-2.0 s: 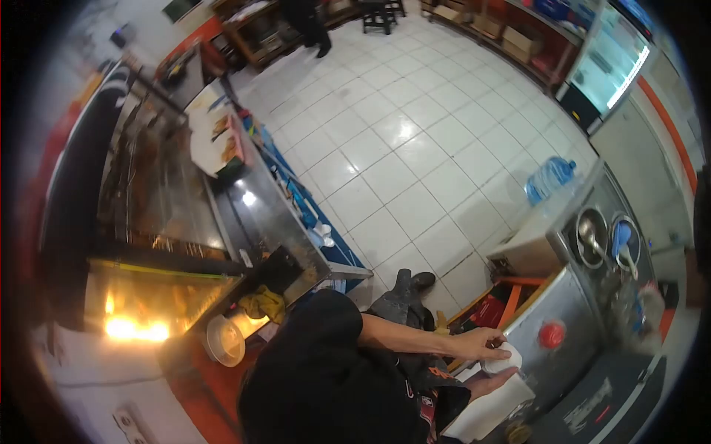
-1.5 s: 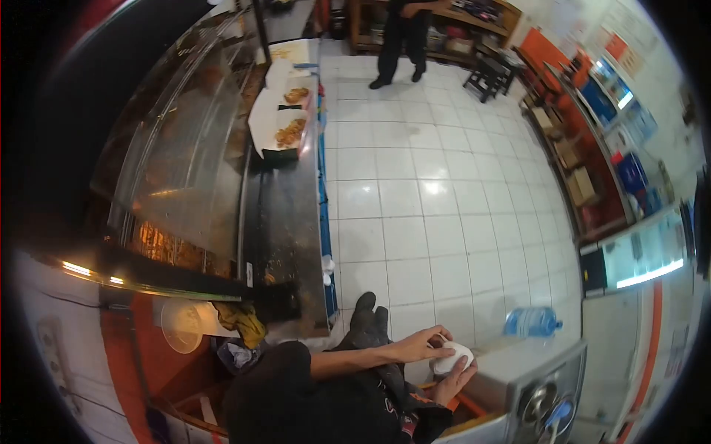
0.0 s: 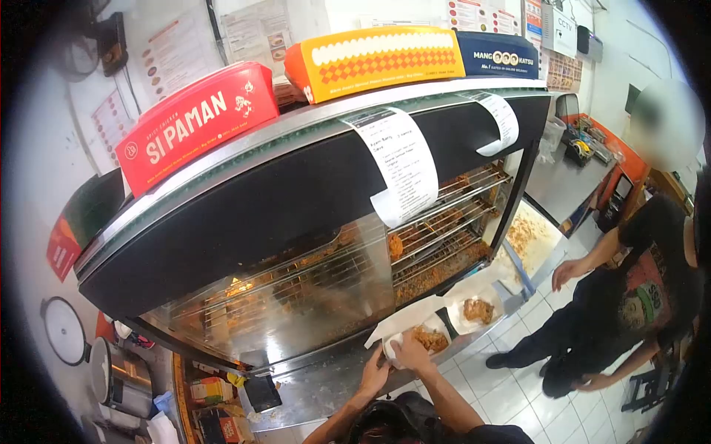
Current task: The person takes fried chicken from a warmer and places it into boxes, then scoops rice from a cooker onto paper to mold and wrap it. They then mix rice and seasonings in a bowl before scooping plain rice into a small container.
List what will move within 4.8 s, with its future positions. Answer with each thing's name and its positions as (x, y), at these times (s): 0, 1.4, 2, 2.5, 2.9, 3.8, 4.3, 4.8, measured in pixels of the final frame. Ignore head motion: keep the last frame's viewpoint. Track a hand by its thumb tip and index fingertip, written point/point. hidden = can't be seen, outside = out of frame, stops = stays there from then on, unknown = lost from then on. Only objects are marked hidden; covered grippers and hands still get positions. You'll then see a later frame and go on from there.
left hand: (391, 361)/(383, 344) (365, 383)/(357, 372) (334, 399)/(327, 388) (335, 396)/(329, 387) (336, 396)/(330, 387) (336, 402)/(333, 391) (333, 402)/(330, 392) (325, 409)/(327, 406)
right hand: (392, 344)/(408, 332) (410, 366)/(415, 350) (366, 389)/(366, 373) (360, 401)/(358, 386) (359, 401)/(357, 385) (342, 428)/(334, 413) (342, 426)/(336, 413) (332, 425)/(326, 413)

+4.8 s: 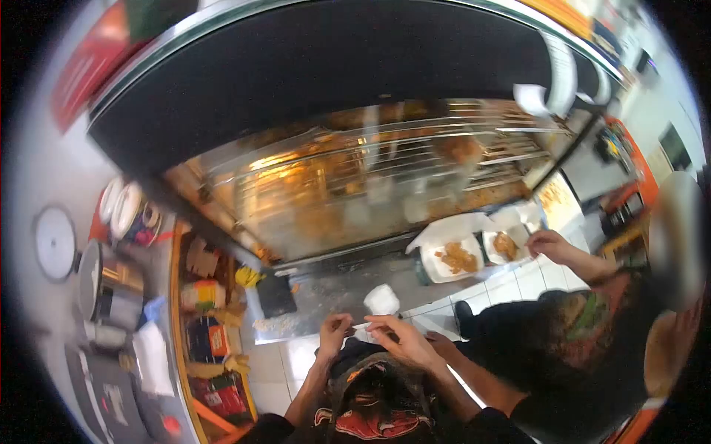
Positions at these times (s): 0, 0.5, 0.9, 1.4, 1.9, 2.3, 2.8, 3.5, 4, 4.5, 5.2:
large steel mixing bowl: hidden hidden hidden hidden hidden hidden hidden outside outside outside (165, 441)
pink scoop: hidden hidden hidden hidden outside outside outside outside outside outside (160, 443)
translucent rice paddle: hidden hidden hidden hidden hidden hidden outside outside outside outside (158, 438)
left hand: (349, 319)/(349, 315) (274, 352)/(291, 368) (229, 415)/(238, 416) (229, 438)/(235, 438) outside outside outside outside outside outside outside
right hand: (376, 334)/(369, 318) (299, 351)/(294, 344) (206, 380)/(210, 380) (156, 368)/(164, 370) (154, 406)/(160, 405) outside outside outside outside outside (151, 428)/(153, 423)

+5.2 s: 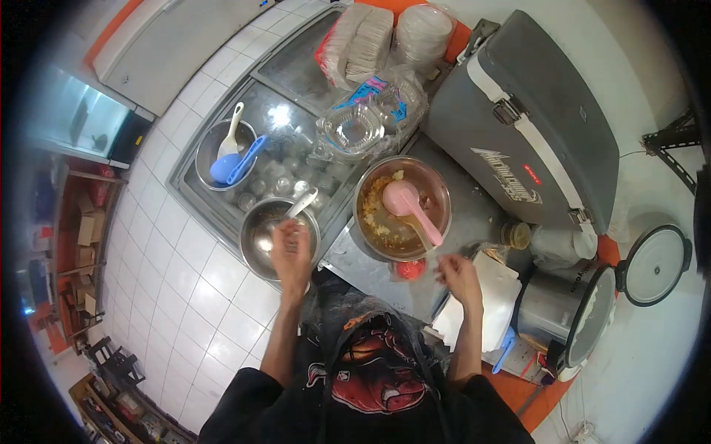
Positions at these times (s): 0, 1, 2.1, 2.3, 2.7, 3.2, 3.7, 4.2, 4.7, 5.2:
large steel mixing bowl: (402, 208) (402, 208) (403, 208) (404, 208) (403, 209) (404, 211) (402, 209) (408, 211) (410, 217) (387, 198)
pink scoop: (407, 203) (463, 208) stops
translucent rice paddle: (416, 226) (416, 226) (387, 214) (386, 219) (391, 213) (410, 214) (413, 207) (406, 218) (413, 232) (392, 213)
left hand: (303, 228)/(293, 221) (406, 259)/(395, 252) (370, 239)/(356, 220) (371, 237)/(357, 218) (369, 239)/(354, 220) (384, 234)/(382, 212) (396, 219)/(381, 200) (383, 229)/(384, 220) (384, 216)/(368, 197) (360, 225)/(350, 213)
right hand: (438, 255)/(440, 254) (464, 236)/(476, 223) (401, 222)/(400, 224) (399, 232)/(399, 236) (401, 232)/(401, 234) (422, 227)/(421, 227) (423, 219)/(423, 219) (409, 249)/(410, 239) (457, 295)/(457, 289) (508, 359)/(515, 358)

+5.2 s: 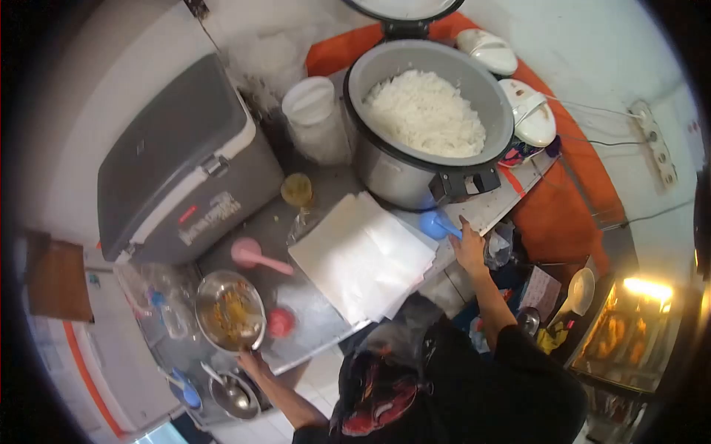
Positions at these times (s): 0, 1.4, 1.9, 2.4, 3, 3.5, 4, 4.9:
large steel mixing bowl: (230, 312) (363, 259) (362, 254) (382, 238) (360, 271) (372, 257) (365, 259) (369, 269)
translucent rice paddle: (240, 314) (380, 260) (380, 256) (399, 241) (381, 258) (390, 241) (385, 243) (392, 238)
blue rice scoop: (437, 225) (433, 145) (456, 105) (466, 98) (438, 69) (423, 127) (454, 116) (365, 194)
left hand: (239, 342)/(235, 342) (376, 318)/(366, 308) (375, 327)/(361, 314) (387, 312)/(379, 299) (369, 342)/(360, 326) (264, 305)/(226, 259) (361, 331)/(342, 316) (378, 334)/(371, 324)
right hand: (459, 234)/(465, 222) (449, 126)/(446, 133) (473, 98)/(477, 110) (491, 108)/(471, 101) (456, 61)/(450, 55) (437, 113)/(435, 120) (470, 107)/(471, 118) (412, 180)/(371, 151)

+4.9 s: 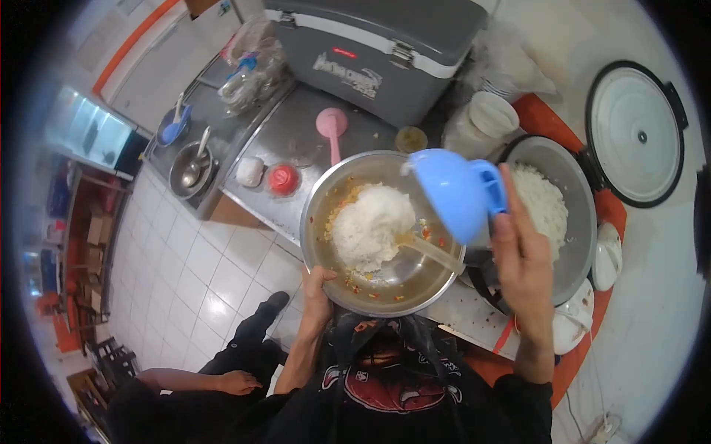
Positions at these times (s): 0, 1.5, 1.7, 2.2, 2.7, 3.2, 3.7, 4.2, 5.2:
large steel mixing bowl: (381, 234) (287, 127) stops
translucent rice paddle: (417, 243) (310, 126) stops
blue rice scoop: (455, 193) (547, 241) (530, 255) stops
blue and white paper bowl: hidden hidden hidden hidden (525, 48) (527, 64) (523, 61) (566, 81) (356, 197)
left hand: (325, 269)/(330, 259) (511, 71)/(524, 57) (517, 46)/(523, 42) (527, 43)/(529, 44) (495, 34)/(496, 30) (491, 54)/(489, 45) (496, 62)/(494, 54) (510, 33)/(514, 36) (373, 209)/(372, 186)
right hand: (498, 220)/(503, 174) (570, 260)/(579, 247) (559, 271)/(566, 256) (528, 81)/(521, 69) (534, 80)/(531, 66) (533, 84)/(533, 82) (522, 74)/(527, 75) (613, 111)/(604, 93) (551, 268)/(562, 257)

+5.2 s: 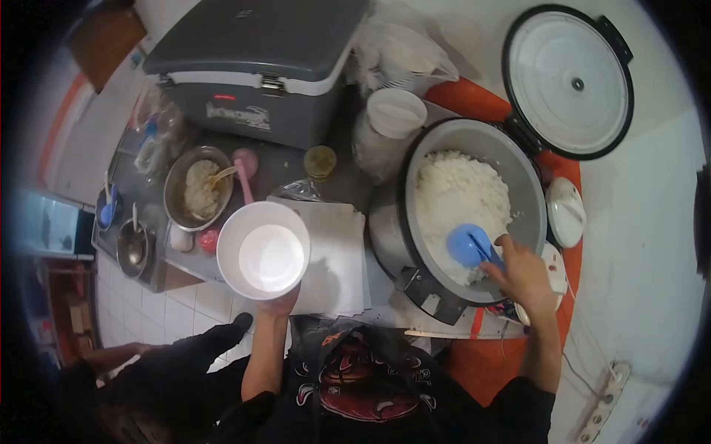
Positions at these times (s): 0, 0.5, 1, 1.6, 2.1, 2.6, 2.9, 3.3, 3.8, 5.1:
blue rice scoop: (470, 245) (468, 171) (436, 245) (435, 245) (431, 244) (508, 224) (427, 234) (363, 280) (468, 192) (474, 193)
blue and white paper bowl: (263, 250) (321, 270) (316, 264) (323, 248) (314, 252) (361, 239) (380, 253) (338, 255) (251, 294) (201, 408)
left hand: (281, 258)/(278, 231) (289, 263)/(314, 245) (286, 264)/(306, 249) (286, 253)/(310, 233) (275, 263)/(297, 240) (298, 238)/(333, 213) (324, 243)/(366, 221) (298, 257)/(334, 237) (236, 290)/(251, 258) (208, 425)/(188, 400)
right hand: (493, 263)/(503, 247) (497, 177)/(496, 166) (465, 246)/(456, 246) (466, 242)/(459, 243) (462, 248)/(453, 242) (530, 247)/(517, 254) (484, 273)/(501, 214) (416, 310)/(397, 266) (502, 227)/(483, 204) (422, 36)/(425, 39)

